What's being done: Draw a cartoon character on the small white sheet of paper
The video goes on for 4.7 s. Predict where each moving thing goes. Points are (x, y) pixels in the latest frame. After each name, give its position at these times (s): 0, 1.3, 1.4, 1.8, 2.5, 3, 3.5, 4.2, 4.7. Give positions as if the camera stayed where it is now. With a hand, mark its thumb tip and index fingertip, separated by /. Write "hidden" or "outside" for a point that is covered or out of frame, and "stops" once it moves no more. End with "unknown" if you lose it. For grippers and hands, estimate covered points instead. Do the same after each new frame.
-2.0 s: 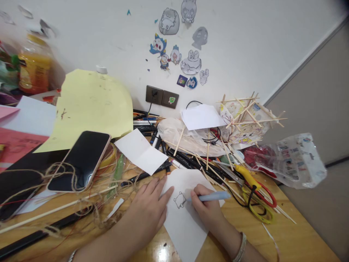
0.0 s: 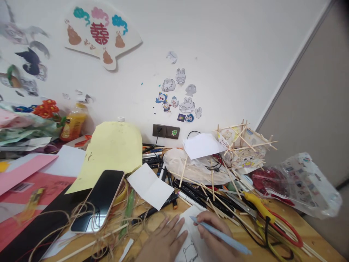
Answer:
light blue pen: (219, 234) (211, 242) (211, 243) (210, 242) (213, 243) (220, 237) (214, 240) (213, 240) (212, 242)
white sheet with cartoon drawing: (192, 242) outside outside outside outside (193, 249) (190, 248) outside outside
right hand: (199, 226)/(197, 227) (191, 239)/(204, 255) (191, 239)/(204, 255) (191, 238)/(205, 254) (192, 237)/(203, 256) (200, 225)/(195, 226) (193, 232)/(191, 237) (193, 236)/(203, 252) (191, 237)/(202, 256)

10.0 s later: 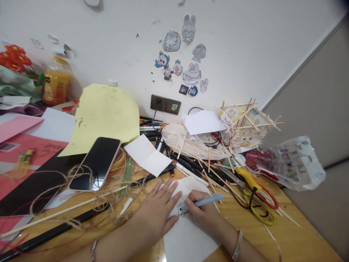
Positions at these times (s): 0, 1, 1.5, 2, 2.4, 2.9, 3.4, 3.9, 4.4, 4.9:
light blue pen: (203, 202) (204, 202) (204, 202) (217, 194) (214, 198) (211, 197) (210, 196) (208, 198) (207, 201) (205, 204)
white sheet with cartoon drawing: (189, 224) (189, 224) (188, 224) (187, 213) (185, 206) (183, 203) (182, 204) (184, 213) (185, 221) (186, 221)
left hand: (176, 217)/(181, 194) (176, 217)/(181, 194) (175, 216)/(182, 195) (175, 216)/(181, 194) (162, 211)/(180, 193) (173, 215)/(180, 193) stops
right hand: (185, 198)/(196, 210) (187, 199)/(195, 210) (187, 199)/(196, 210) (200, 183)/(197, 188) (196, 186)/(195, 186) (195, 187)/(190, 190) (190, 189)/(190, 195) (186, 195)/(195, 207) (186, 198)/(196, 208) (187, 199)/(195, 209)

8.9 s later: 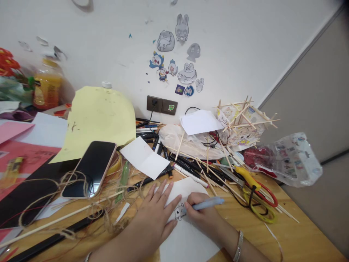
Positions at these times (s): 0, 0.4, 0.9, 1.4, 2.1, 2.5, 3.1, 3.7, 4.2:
light blue pen: (205, 205) (205, 204) (204, 203) (204, 203) (204, 203) (204, 202) (204, 202) (204, 202) (217, 194)
right hand: (186, 201)/(195, 211) (186, 201)/(195, 211) (185, 202)/(195, 211) (186, 201)/(195, 211) (186, 201)/(195, 210) (186, 201)/(195, 210) (185, 201)/(195, 210) (186, 201)/(195, 210) (198, 187)/(200, 197)

